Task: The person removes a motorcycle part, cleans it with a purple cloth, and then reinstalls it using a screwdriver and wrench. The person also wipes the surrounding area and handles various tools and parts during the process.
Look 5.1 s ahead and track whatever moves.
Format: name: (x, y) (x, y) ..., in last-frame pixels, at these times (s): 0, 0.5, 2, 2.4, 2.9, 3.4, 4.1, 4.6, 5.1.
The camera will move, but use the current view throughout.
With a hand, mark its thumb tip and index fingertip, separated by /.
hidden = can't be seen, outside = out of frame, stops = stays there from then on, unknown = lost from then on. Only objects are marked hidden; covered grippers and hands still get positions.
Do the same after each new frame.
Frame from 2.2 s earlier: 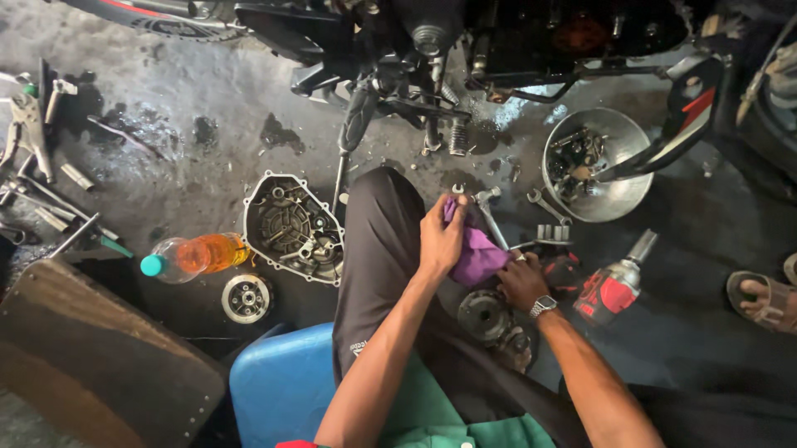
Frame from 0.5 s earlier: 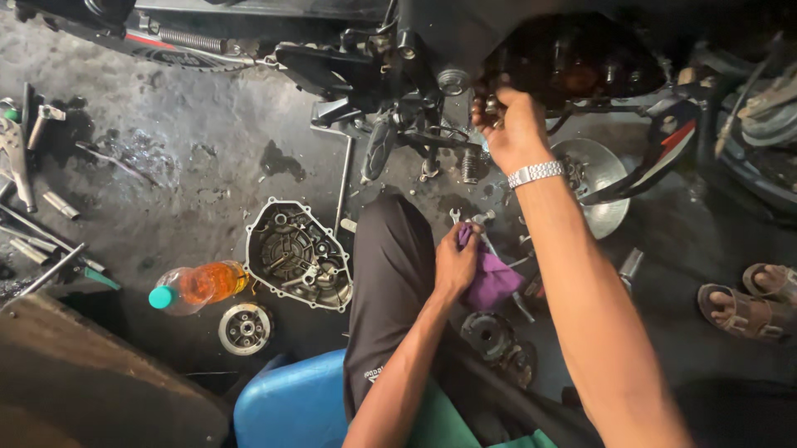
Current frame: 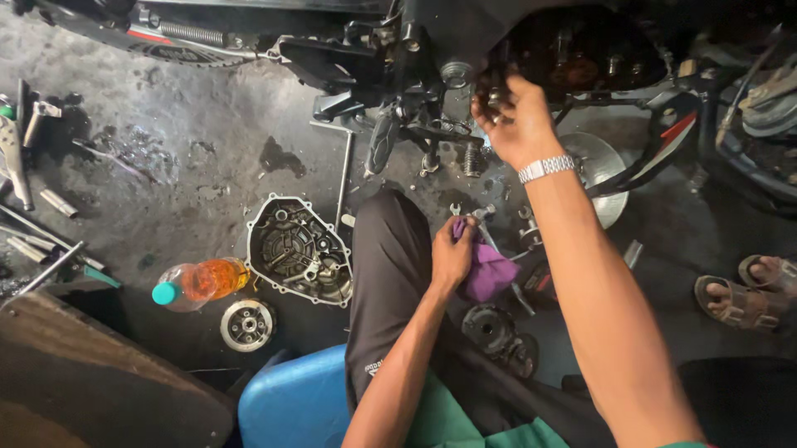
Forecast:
purple cloth: (488, 270) (494, 270) (493, 268) (495, 269) (492, 271) (493, 267) (485, 247) (499, 235) (512, 249)
left hand: (474, 217)/(474, 215) (480, 218)/(482, 219) (479, 217)/(481, 219) (481, 217)/(481, 221) (479, 221)/(478, 224) (477, 217)/(480, 221) (491, 254)/(494, 251) (473, 217)/(493, 213) (508, 252)/(497, 229)
right hand: (500, 62)/(484, 65) (500, 104)/(509, 93) (509, 52)/(504, 51) (504, 58)/(482, 67) (497, 65)/(485, 61) (542, 151)/(514, 151) (501, 286)/(501, 236) (594, 224)/(575, 200) (534, 255)/(522, 232)

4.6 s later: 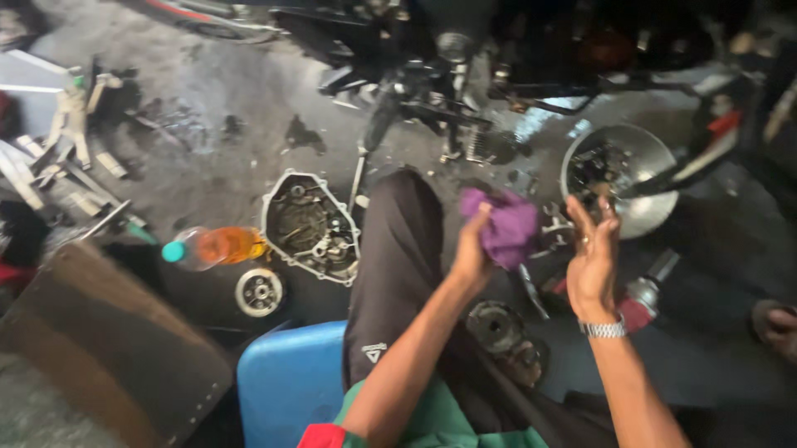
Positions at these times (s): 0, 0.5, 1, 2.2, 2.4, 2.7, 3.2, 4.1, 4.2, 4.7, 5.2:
purple cloth: (506, 228) (518, 243) (582, 265) (503, 279) (493, 281) (495, 296) stops
metal kick-start lever: hidden hidden hidden hidden hidden hidden hidden hidden hidden (401, 218) (590, 211)
left hand: (483, 206)/(507, 204) (518, 247)/(510, 222) (584, 254)/(590, 248) (501, 235)/(501, 231) (449, 204)/(457, 199) (367, 157)/(376, 153) (383, 141)/(374, 123) (373, 137)/(374, 130) (346, 145)/(346, 138) (349, 208)/(362, 191) (513, 178)/(508, 150)
right hand: (611, 223)/(598, 196) (541, 252)/(537, 228) (573, 293)/(582, 236) (516, 231)/(522, 244) (493, 275)/(492, 260) (509, 246)/(514, 232) (293, 134)/(297, 99) (306, 131)/(315, 124) (301, 125)/(308, 117) (406, 242)/(406, 213) (539, 282)/(538, 263)

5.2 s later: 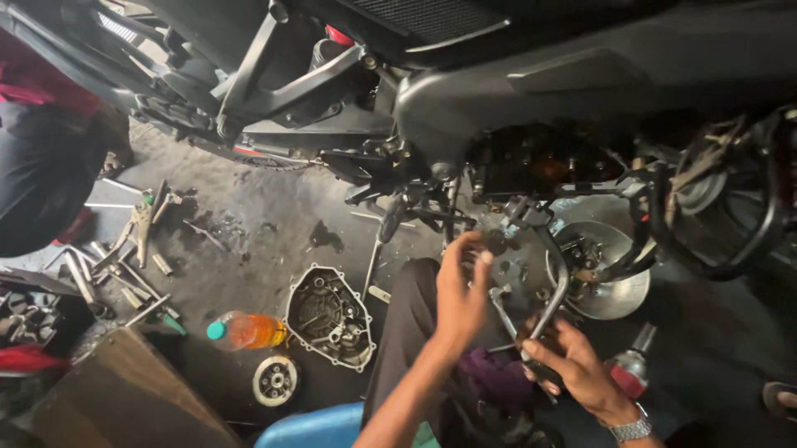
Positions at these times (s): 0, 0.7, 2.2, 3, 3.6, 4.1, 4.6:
purple cloth: (496, 377) (496, 377) (496, 377) (496, 377) (591, 363) outside (645, 357)
metal kick-start lever: (559, 284) (499, 311) (521, 345) (447, 369) (449, 366) (506, 369) (500, 341)
left hand: (491, 256)/(486, 237) (453, 225)/(489, 222) (440, 286)/(466, 282) (360, 275)/(383, 305) (362, 266)/(395, 261) (433, 272)/(467, 269) (401, 267)/(431, 270)
right hand: (528, 346)/(526, 331) (543, 343)/(536, 313) (603, 353)/(588, 318) (518, 344)/(511, 329) (597, 345)/(591, 325) outside/(541, 433) (689, 403)/(661, 340)

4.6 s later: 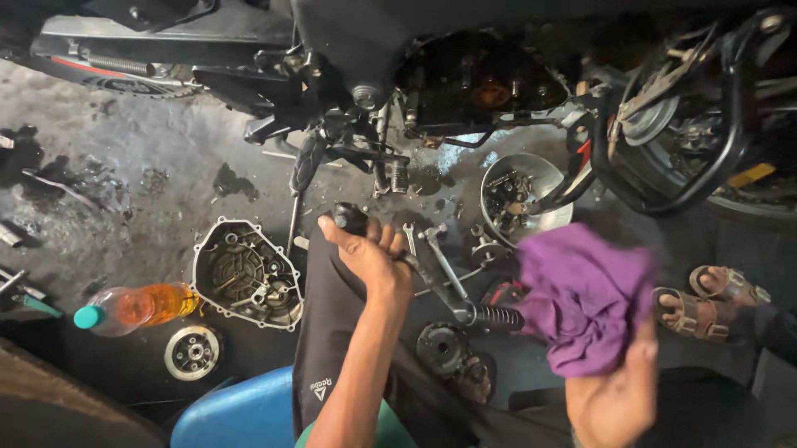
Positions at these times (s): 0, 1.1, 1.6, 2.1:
purple cloth: (585, 299) (445, 324) stops
metal kick-start lever: (440, 291) (443, 266) (468, 186) (463, 173)
left hand: (324, 219)/(361, 220) (349, 199)/(379, 212) (401, 153)/(431, 146) (403, 150)/(429, 140)
right hand: (631, 346)/(603, 282) (507, 293)/(486, 285) (495, 192)/(528, 205) (496, 163)/(531, 167)

